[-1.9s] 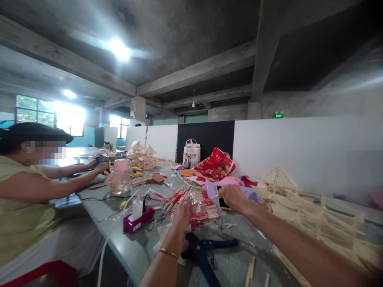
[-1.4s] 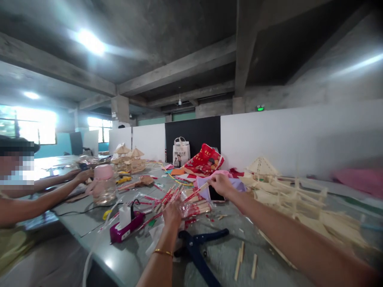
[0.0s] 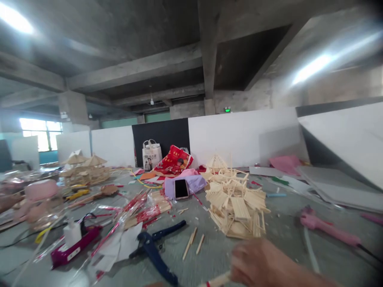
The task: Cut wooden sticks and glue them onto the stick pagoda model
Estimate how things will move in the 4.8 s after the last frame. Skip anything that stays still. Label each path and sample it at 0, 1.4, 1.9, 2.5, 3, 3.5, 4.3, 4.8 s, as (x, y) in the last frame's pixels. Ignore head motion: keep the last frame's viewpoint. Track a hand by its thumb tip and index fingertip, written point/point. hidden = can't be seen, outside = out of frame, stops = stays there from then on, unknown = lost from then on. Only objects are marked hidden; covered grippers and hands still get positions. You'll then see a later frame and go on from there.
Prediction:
long wooden chopstick: (219, 280) (174, 214) (178, 218) (195, 224) (196, 227) (192, 222) (198, 223) (198, 226)
long wooden chopstick: hidden (178, 228) (199, 220) stops
short wooden stick: (200, 244) hidden hidden hidden hidden (233, 256) hidden hidden
right hand: (235, 260)/(234, 269) (216, 252)/(212, 254) unknown

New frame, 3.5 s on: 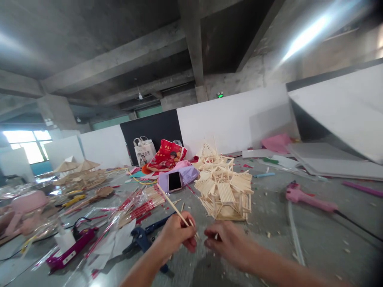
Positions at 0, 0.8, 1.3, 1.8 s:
long wooden chopstick: (177, 211) (186, 211) (186, 214) (143, 261)
short wooden stick: (216, 236) hidden hidden outside
left hand: (198, 228)/(197, 229) (194, 230)/(194, 232) (193, 231)/(193, 235) outside
right hand: (212, 244)/(212, 252) (236, 254)/(243, 268) (250, 273)/outside (192, 258)/(193, 265)

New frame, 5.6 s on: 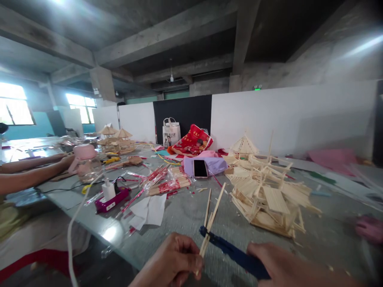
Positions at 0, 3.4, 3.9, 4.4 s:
dark blue cutting pliers: (230, 251) (209, 227) (208, 229) (208, 232)
long wooden chopstick: (211, 222) (198, 215) (192, 215) (188, 220)
short wooden stick: (203, 249) (214, 215) stops
left hand: (204, 262)/(201, 266) (188, 229)/(187, 236) (186, 225)/(184, 231) (185, 219)/(183, 230)
right hand: (271, 280)/(248, 265) (214, 242)/(228, 256) unknown

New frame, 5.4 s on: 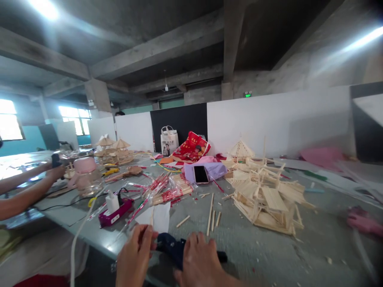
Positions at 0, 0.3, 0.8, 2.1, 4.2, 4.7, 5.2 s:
dark blue cutting pliers: (176, 250) (163, 227) (194, 218) stops
pink hot glue gun: (365, 222) (365, 222) (365, 222) (365, 222) (376, 222) outside hidden
long wooden chopstick: (152, 218) (155, 220) (192, 213) hidden (308, 229) (318, 219) (321, 226)
left hand: (151, 228)/(152, 232) (153, 227)/(154, 231) (191, 216)/(191, 224) (260, 198)/(263, 205) (310, 229)/(303, 240) (318, 229)/(319, 229) (319, 235)/(320, 235)
right hand: (178, 276)/(188, 246) (167, 243)/(173, 230) (230, 238)/(230, 244) (266, 212)/(264, 196) (366, 224)/(381, 229) outside unknown

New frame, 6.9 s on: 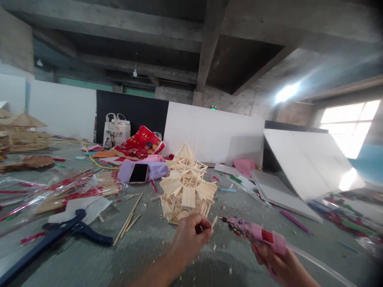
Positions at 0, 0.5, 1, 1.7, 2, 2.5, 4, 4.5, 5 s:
pink hot glue gun: (254, 233) (254, 197) (244, 207) (248, 213) stops
long wooden chopstick: (214, 222) (206, 214) (180, 211) hidden hidden hidden hidden hidden hidden
left hand: (210, 231)/(210, 231) (206, 214)/(204, 219) (180, 209)/(172, 209) (182, 198)/(174, 202) (184, 198)/(175, 203) (179, 192)/(178, 197) unknown
right hand: (256, 245)/(258, 260) (253, 203)/(259, 202) (239, 201)/(243, 202) (183, 213)/(186, 188) (180, 213)/(184, 187) (177, 212)/(183, 185) (181, 208)/(182, 185) (182, 206)/(182, 185) (183, 204)/(182, 185)

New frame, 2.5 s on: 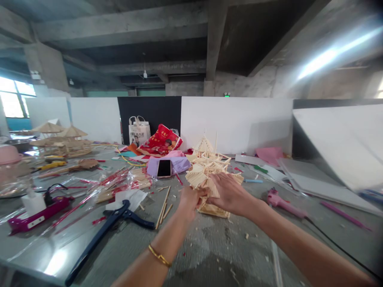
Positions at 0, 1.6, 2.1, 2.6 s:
right hand: (207, 203)/(209, 177) (209, 198)/(207, 177) (210, 197)/(208, 177) (211, 195)/(208, 177)

